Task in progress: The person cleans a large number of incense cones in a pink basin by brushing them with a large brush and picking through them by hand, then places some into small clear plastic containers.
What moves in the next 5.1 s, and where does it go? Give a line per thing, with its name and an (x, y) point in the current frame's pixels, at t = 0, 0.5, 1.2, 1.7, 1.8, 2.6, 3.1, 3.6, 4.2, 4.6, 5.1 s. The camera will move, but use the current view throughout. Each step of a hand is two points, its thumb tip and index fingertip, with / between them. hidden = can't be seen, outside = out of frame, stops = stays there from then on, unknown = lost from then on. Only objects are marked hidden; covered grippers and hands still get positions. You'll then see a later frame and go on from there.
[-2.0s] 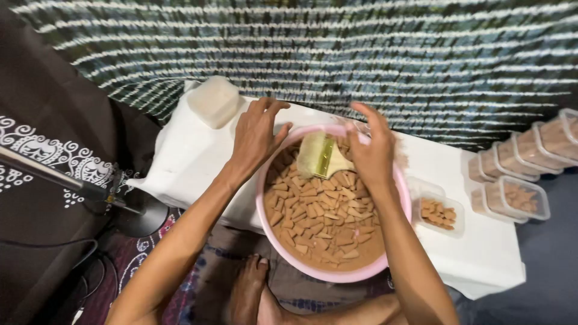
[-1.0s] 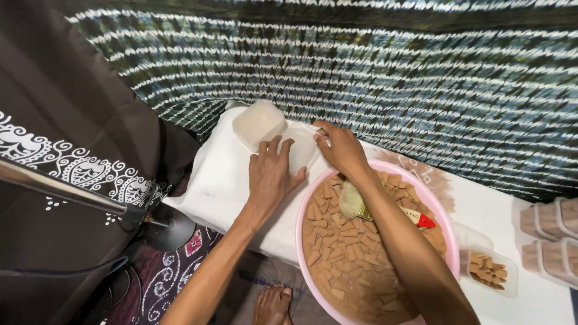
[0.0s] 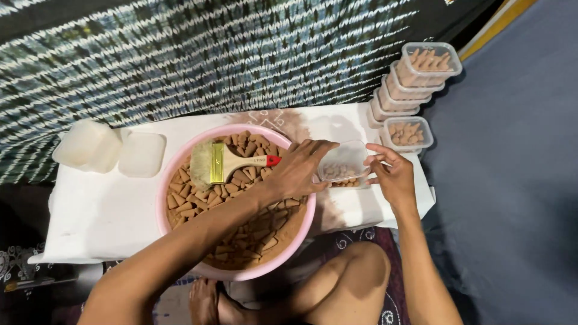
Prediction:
clear plastic lid: (344, 162) (342, 171) (339, 169) (342, 168) (344, 166) (352, 178) (362, 190) (419, 132) (419, 120) stops
clear plastic container of incense cones: (343, 178) (342, 175) (339, 174) (341, 172) (344, 171) (351, 182) (361, 193) (415, 137) (415, 125) stops
left hand: (326, 187)/(336, 145) (324, 190)/(340, 151) (344, 186)/(334, 154) (340, 182)/(334, 151) (346, 181)/(337, 149) (347, 189)/(328, 157) (350, 212)/(339, 173) (401, 154)/(394, 113) (407, 142)/(397, 102) (390, 147)/(393, 103) (239, 122)/(243, 95)
right hand: (371, 160)/(369, 147) (359, 173)/(360, 151) (349, 175)/(349, 152) (348, 173)/(349, 151) (352, 169)/(351, 149) (366, 184)/(371, 165) (383, 209)/(388, 189) (447, 146)/(456, 127) (444, 132)/(449, 114) (450, 132)/(461, 114) (361, 107)/(360, 86)

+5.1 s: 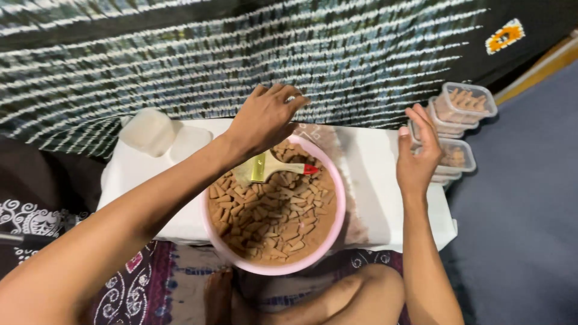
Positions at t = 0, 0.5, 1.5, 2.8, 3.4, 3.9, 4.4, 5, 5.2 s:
empty clear plastic container: (145, 129) (145, 129) (136, 120) (372, 174) (357, 173) stops
large paintbrush with red-tipped handle: (266, 166) (266, 166) (266, 166) (266, 166) (266, 166) (265, 162) (274, 148) (336, 180) (328, 190)
left hand: (293, 128)/(302, 105) (143, 118)/(133, 91) (138, 142)/(99, 107) (350, 190)/(364, 156) (317, 169)/(324, 137) (241, 170)/(236, 148) (240, 165)/(234, 138) (271, 198)/(269, 193) (269, 206)/(270, 193)
right hand: (405, 130)/(408, 111) (209, 118)/(200, 101) (156, 113)/(152, 100) (374, 196)/(386, 164) (365, 176)/(381, 146) (299, 179)/(292, 159) (298, 155)/(314, 128) (343, 174)/(339, 171) (319, 191)/(333, 180)

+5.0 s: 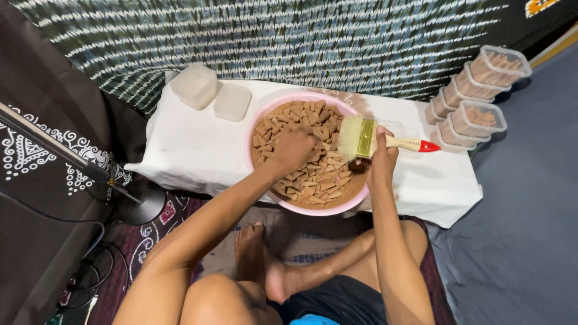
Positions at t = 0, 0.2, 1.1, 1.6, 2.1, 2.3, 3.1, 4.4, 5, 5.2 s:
large paintbrush with red-tipped handle: (371, 139) (371, 140) (363, 145) (360, 145) (365, 137) (356, 121) (347, 124) (342, 125) (344, 130) (355, 124)
handful of brown incense cones: hidden hidden hidden (290, 134) (289, 129) (287, 131) (303, 119) (306, 114) (307, 114) (313, 120)
left hand: (312, 151)/(310, 147) (308, 160)/(310, 148) (294, 139)/(296, 132) (282, 143)/(282, 135) (285, 136)/(284, 130) (284, 146)/(284, 134) (314, 123)/(317, 116) (311, 111)/(313, 105) (315, 109)/(315, 100) (320, 120)/(321, 111)
right hand: (382, 129)/(377, 129) (366, 134)/(378, 128) (363, 139)/(372, 131) (361, 139)/(370, 130) (372, 130)/(375, 123) (362, 118)/(366, 108) (359, 122)/(357, 112) (351, 121)/(357, 104) (339, 130)/(352, 117) (353, 124)/(363, 114)

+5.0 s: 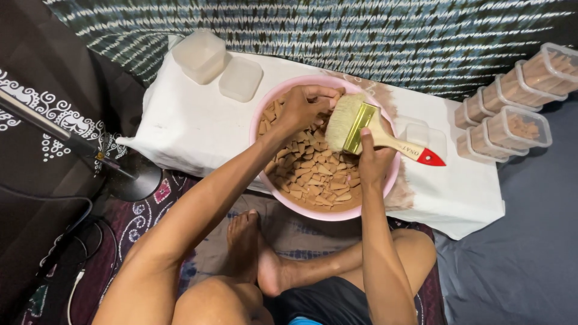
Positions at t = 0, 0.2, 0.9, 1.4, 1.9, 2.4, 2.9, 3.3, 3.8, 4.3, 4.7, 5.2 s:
large paintbrush with red-tipped handle: (366, 129) (379, 124) (372, 125) (377, 124) (384, 126) (378, 126) (382, 124) (385, 126) (375, 128) (384, 124) (374, 126) (385, 125)
handful of brown incense cones: (326, 107) (332, 114) (331, 105) (334, 110) (336, 118) (334, 107) (336, 108) (340, 113) (331, 102) (338, 110) (334, 102) (338, 109)
left hand: (336, 102)/(337, 91) (340, 116)/(343, 105) (336, 99)/(342, 90) (344, 109)/(347, 99) (343, 122)/(346, 111) (342, 106)/(348, 99) (344, 110)/(349, 98) (347, 111)/(347, 105) (342, 96)/(341, 92) (353, 109)/(353, 100) (346, 99)/(341, 86) (354, 117)/(350, 103)
right hand: (361, 130)/(377, 116) (379, 125)/(392, 114) (369, 126)/(384, 114) (374, 126)/(388, 116) (383, 123)/(395, 112) (375, 126)/(388, 115) (381, 121)/(399, 108) (383, 125)/(400, 115) (374, 125)/(389, 114) (381, 126)/(394, 115) (374, 128)/(385, 116) (385, 125)/(396, 115)

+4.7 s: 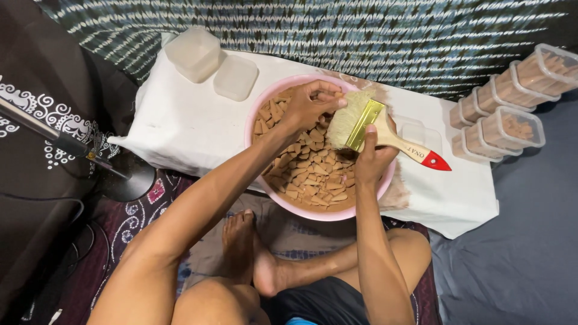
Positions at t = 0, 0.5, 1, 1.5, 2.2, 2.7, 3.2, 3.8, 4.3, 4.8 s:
large paintbrush with red-tipped handle: (370, 126) (381, 125) (386, 126) (382, 125) (382, 127) (375, 127) stops
handful of brown incense cones: (331, 102) (335, 109) (336, 115) (337, 108) (338, 110) (338, 101) (336, 104) (334, 99) (334, 97) (344, 94)
left hand: (343, 99)/(337, 86) (351, 116)/(346, 103) (347, 113)/(349, 105) (346, 112)/(347, 99) (350, 111)/(351, 100) (347, 100)/(345, 85) (348, 107)/(349, 95) (341, 95)/(341, 78) (344, 97)/(340, 87) (353, 93)/(351, 88)
right hand: (370, 128)/(381, 116) (381, 125)/(393, 115) (386, 125)/(397, 118) (379, 125)/(394, 116) (381, 124)/(399, 117) (374, 127)/(389, 118) stops

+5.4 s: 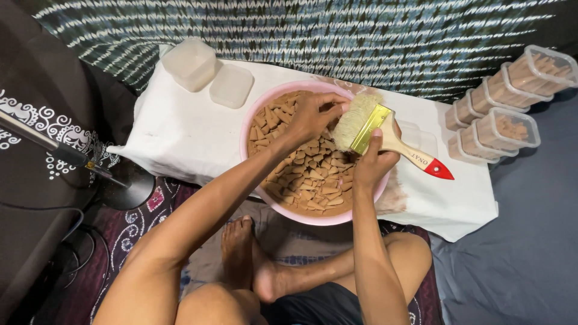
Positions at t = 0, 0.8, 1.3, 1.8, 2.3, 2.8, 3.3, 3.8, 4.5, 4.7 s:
large paintbrush with red-tipped handle: (377, 132) (373, 131) (374, 131) (375, 131) (368, 126) (365, 110) (380, 104) (386, 118) (404, 127) (422, 136)
handful of brown incense cones: (338, 107) (335, 103) (336, 104) (338, 107) (327, 106) (317, 97) (326, 95) (336, 103) (350, 115) (376, 101)
left hand: (349, 108)/(352, 102) (344, 99)/(347, 92) (344, 102)/(347, 92) (347, 109)/(347, 100) (337, 105)/(339, 96) (326, 94)/(330, 83) (333, 98)/(335, 90) (336, 98)/(338, 98) (357, 117)/(355, 111) (380, 106)/(387, 98)
right hand: (377, 130)/(388, 119) (374, 130)/(385, 118) (376, 128)/(386, 117) (376, 129)/(386, 119) (369, 132)/(378, 123) (366, 112)/(374, 105) (383, 101)/(392, 89) (386, 115)/(395, 103) (394, 127)/(404, 119) (426, 136)/(433, 130)

